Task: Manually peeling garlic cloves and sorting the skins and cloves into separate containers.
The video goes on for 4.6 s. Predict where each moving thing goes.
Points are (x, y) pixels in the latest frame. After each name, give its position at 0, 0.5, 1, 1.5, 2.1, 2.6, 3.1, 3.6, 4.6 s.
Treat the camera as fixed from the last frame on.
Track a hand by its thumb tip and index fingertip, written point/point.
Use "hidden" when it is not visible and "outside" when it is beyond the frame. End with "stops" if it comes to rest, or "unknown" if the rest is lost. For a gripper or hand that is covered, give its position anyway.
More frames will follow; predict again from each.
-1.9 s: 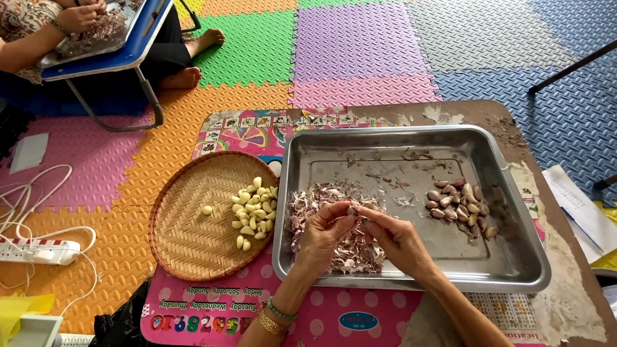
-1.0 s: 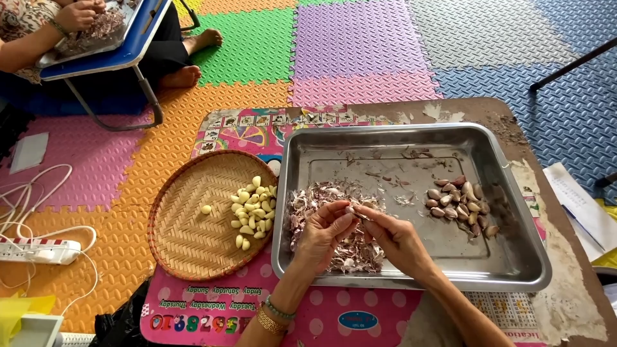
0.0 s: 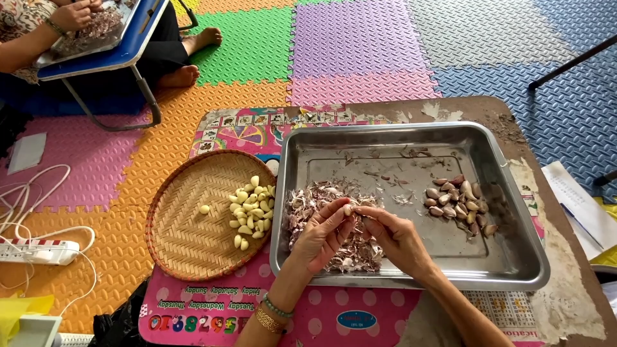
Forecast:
left hand: (339, 211)/(345, 198) (338, 213)/(341, 202) (339, 215)/(342, 202) (342, 213)/(347, 204) (344, 215)/(351, 205) (344, 217)/(353, 206) (338, 215)/(345, 205) (339, 216)/(343, 208) (350, 220)/(352, 203)
right hand: (367, 223)/(354, 210) (363, 228)/(350, 210) (362, 227)/(349, 211) (366, 225)/(352, 212) (370, 220)/(357, 208) (392, 204)/(381, 190) (369, 226)/(357, 206) (363, 229)/(350, 212) (379, 219)/(370, 205)

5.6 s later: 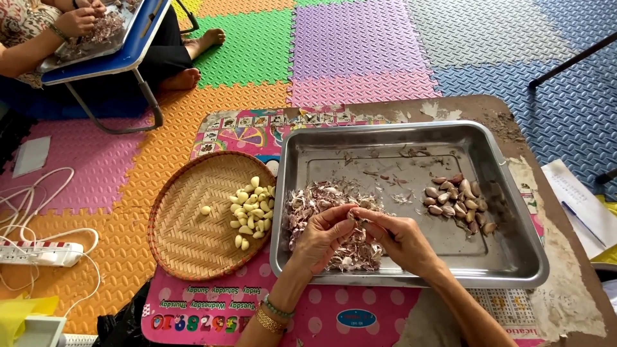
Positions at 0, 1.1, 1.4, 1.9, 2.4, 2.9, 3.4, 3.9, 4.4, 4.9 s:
right hand: (369, 228)/(355, 210) (371, 222)/(357, 210) (390, 211)/(377, 197) (379, 222)/(364, 210) (369, 229)/(355, 209) (368, 228)/(353, 211) (371, 225)/(357, 208) (368, 226)/(355, 208) (391, 215)/(375, 194) (376, 228)/(364, 207)

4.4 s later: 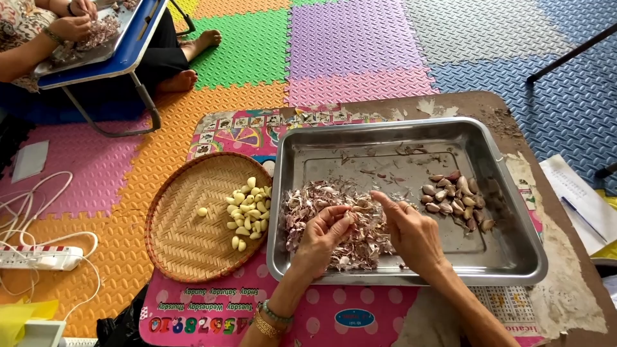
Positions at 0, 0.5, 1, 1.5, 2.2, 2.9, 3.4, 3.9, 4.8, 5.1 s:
left hand: (347, 218)/(349, 210) (348, 220)/(350, 206) (351, 221)/(354, 208) (354, 223)/(352, 211) (356, 225)/(351, 214) (352, 223)/(353, 213) (348, 226)/(348, 215) (335, 217)/(341, 204) (339, 216)/(338, 206) (342, 216)/(339, 208)
right hand: (388, 213)/(371, 193) (371, 227)/(359, 207) (384, 216)/(371, 196) (370, 226)/(357, 208) (368, 223)/(355, 211) (376, 218)/(364, 212) (367, 228)/(356, 216) (380, 213)/(369, 196) (364, 230)/(350, 211) (364, 229)/(350, 210)

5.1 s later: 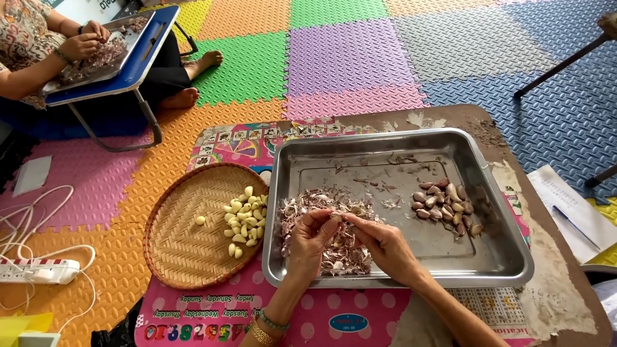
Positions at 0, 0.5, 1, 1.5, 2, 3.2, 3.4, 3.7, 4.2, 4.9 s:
left hand: (335, 220)/(332, 213) (335, 220)/(333, 213) (338, 223)/(338, 216) (336, 222)/(337, 210) (336, 222)/(336, 212) (340, 225)/(338, 214) (341, 225)/(338, 213) (340, 225)/(338, 212) (343, 226)/(345, 214) (342, 224)/(343, 215)
right hand: (356, 232)/(343, 214) (358, 231)/(347, 215) (369, 222)/(358, 205) (362, 228)/(348, 210) (358, 229)/(346, 214) (369, 222)/(355, 210) (362, 229)/(351, 210) (358, 231)/(345, 216) (373, 220)/(361, 204) (360, 228)/(346, 215)

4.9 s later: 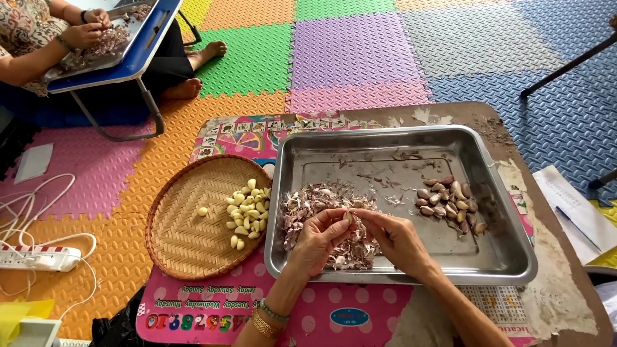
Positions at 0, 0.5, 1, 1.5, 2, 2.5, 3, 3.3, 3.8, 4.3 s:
right hand: (365, 224)/(351, 211) (371, 222)/(364, 209) (367, 227)/(353, 211) (367, 224)/(354, 212) (377, 214)/(365, 200) (367, 222)/(354, 208) (368, 220)/(356, 210) (372, 219)/(360, 211) (371, 219)/(357, 207) (367, 220)/(355, 209)

